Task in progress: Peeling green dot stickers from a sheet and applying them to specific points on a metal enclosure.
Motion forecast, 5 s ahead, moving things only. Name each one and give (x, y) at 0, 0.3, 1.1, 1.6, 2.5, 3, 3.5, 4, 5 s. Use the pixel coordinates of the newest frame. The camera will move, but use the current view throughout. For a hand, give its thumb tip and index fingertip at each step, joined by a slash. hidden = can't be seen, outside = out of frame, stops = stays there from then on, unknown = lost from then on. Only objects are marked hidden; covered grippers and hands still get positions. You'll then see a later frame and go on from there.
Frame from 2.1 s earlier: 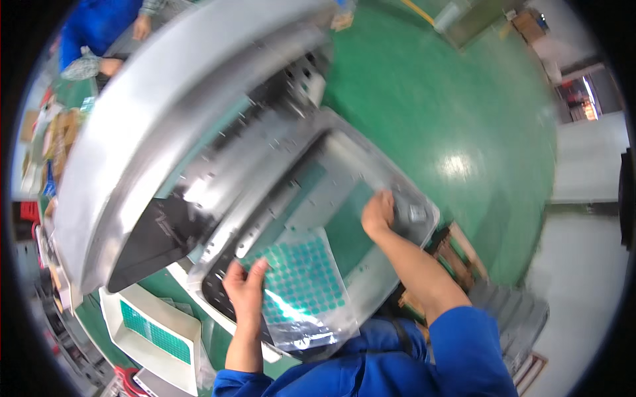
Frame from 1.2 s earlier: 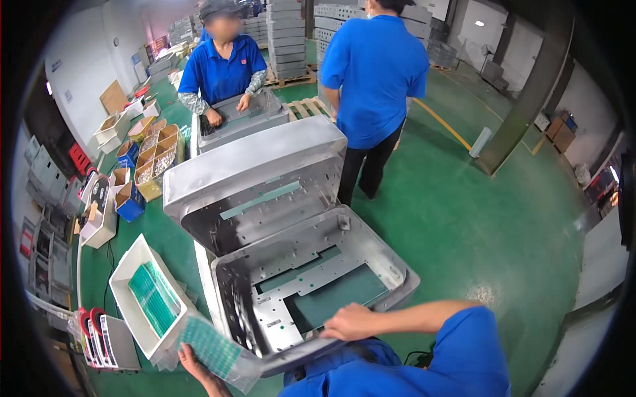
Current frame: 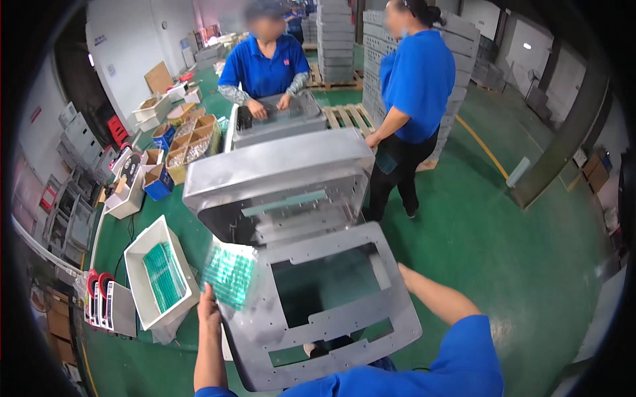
green dot sticker sheet: (229, 275) (239, 274) (285, 306) (295, 307) (297, 304) (298, 305) (300, 306) (330, 316) (330, 317)
left hand: (205, 285)/(213, 281) (213, 281)/(215, 281) (272, 293)/(271, 292) (281, 291)/(278, 292) (276, 289)/(275, 294) unknown
right hand: (375, 255)/(364, 267) (388, 250)/(379, 261) (293, 285)/(290, 278) (300, 281)/(300, 278) unknown

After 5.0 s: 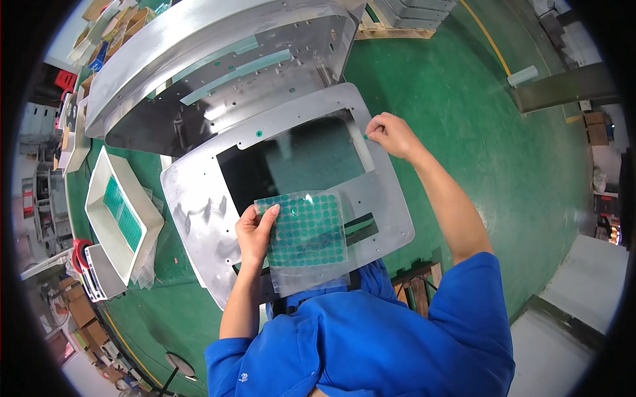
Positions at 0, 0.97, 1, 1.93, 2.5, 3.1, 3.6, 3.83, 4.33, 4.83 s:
green dot sticker sheet: (305, 232) hidden hidden (281, 244) (277, 282) (276, 275) (268, 278) stops
right hand: (372, 136)/(372, 133) (371, 135)/(371, 135) (371, 135)/(372, 135) (319, 177)/(313, 150) (271, 251)/(269, 243) (303, 210)/(303, 208) (307, 208)/(307, 208) (306, 207)/(307, 206) (306, 206)/(306, 205) (303, 207)/(308, 199)

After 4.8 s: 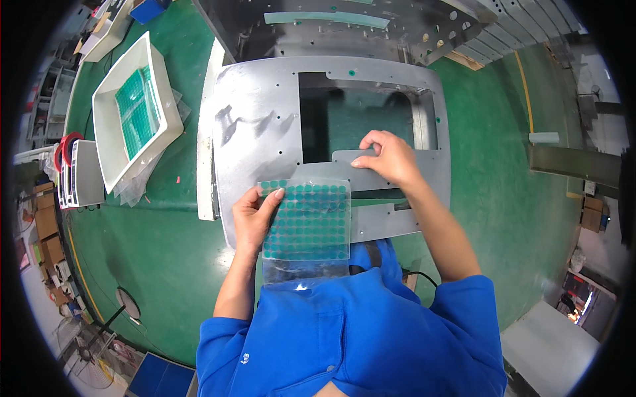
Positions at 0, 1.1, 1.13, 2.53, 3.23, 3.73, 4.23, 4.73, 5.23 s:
green dot sticker sheet: (306, 222) (311, 229) (308, 227) (298, 227) (294, 220) (296, 203) stops
left hand: (280, 192)/(280, 191) (294, 200)/(292, 198) (289, 198)/(287, 197) (266, 199)/(265, 195) (268, 187)/(271, 182) (267, 172)/(268, 171) (268, 174)/(270, 175) (267, 173)/(269, 173) (262, 171)/(265, 173)
right hand: (363, 160)/(369, 154) (362, 179)/(363, 176) (363, 180)/(363, 177) (356, 176)/(362, 165) (276, 176)/(274, 171) (292, 122)/(293, 119) (293, 116)/(294, 116) (292, 118)/(294, 115) (289, 111)/(299, 100)

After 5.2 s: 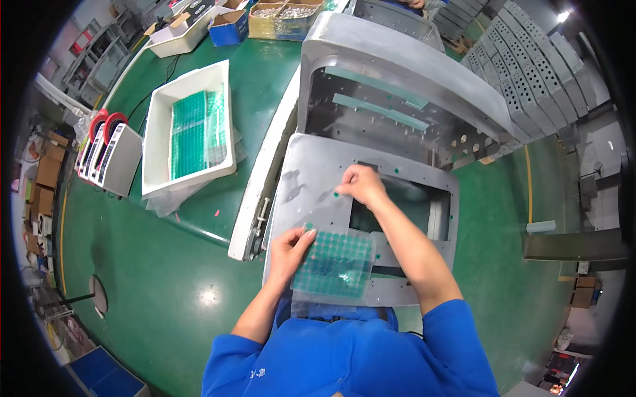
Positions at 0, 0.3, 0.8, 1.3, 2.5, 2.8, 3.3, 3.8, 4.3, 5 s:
gray metal enclosure: (363, 220) (363, 220) (363, 220) (363, 220) (363, 220) (363, 220) (363, 220) (364, 225) (385, 213) (382, 143)
green dot sticker sheet: (334, 266) (345, 277) (370, 306) (294, 256) (292, 257) (289, 257) (225, 246) (262, 306) (297, 250) (320, 112)
left hand: (314, 234)/(314, 236) (333, 246)/(334, 243) (364, 268)/(365, 267) (268, 222)/(268, 222) (262, 223)/(264, 222) (257, 222)/(260, 221) (188, 228)/(194, 228) (240, 280)/(239, 282) (253, 213)/(257, 210) (286, 68)/(289, 70)
right hand: (340, 190)/(349, 183) (349, 246)/(346, 235) (380, 267)/(381, 263) (404, 294)/(406, 292) (400, 289)/(401, 288) (400, 287)/(404, 282) (401, 284)/(410, 284) (351, 282)/(361, 280) (415, 201)/(416, 187) (456, 208)/(448, 196)

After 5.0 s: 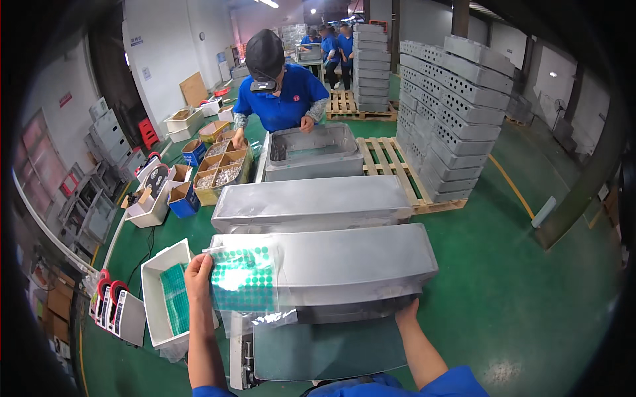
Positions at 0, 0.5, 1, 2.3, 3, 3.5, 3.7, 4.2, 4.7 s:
gray metal enclosure: (323, 270) (329, 257) (329, 230) (320, 246) stops
green dot sticker sheet: (243, 280) (257, 268) (256, 219) outside outside outside outside (324, 365) (303, 377)
gray metal enclosure: hidden hidden hidden hidden outside (330, 361) (323, 344) stops
left hand: (208, 257)/(212, 257) (217, 249)/(219, 247) (225, 209)/(224, 206) outside outside outside outside (298, 351)/(297, 352) (285, 355)/(285, 353)
right hand: (417, 289)/(408, 281) (417, 265)/(407, 259) (418, 266)/(414, 262) unknown

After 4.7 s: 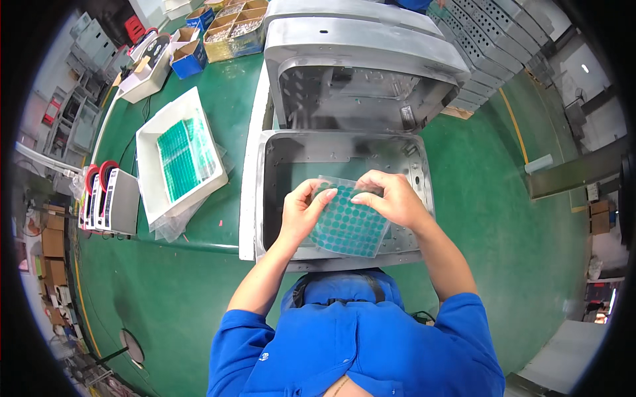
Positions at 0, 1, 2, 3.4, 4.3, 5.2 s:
green dot sticker sheet: (350, 220) (340, 222) (333, 223) (334, 221) (332, 223) (338, 213)
left hand: (331, 189)/(329, 189) (325, 204)/(323, 203) (314, 208)/(310, 215) (315, 205)/(312, 214) (314, 206)/(310, 216) (321, 197)/(320, 195)
right hand: (358, 199)/(361, 189) (350, 198)/(348, 194) (341, 160)/(341, 160) (340, 160)/(340, 160) (339, 160)/(338, 160) (354, 191)/(350, 184)

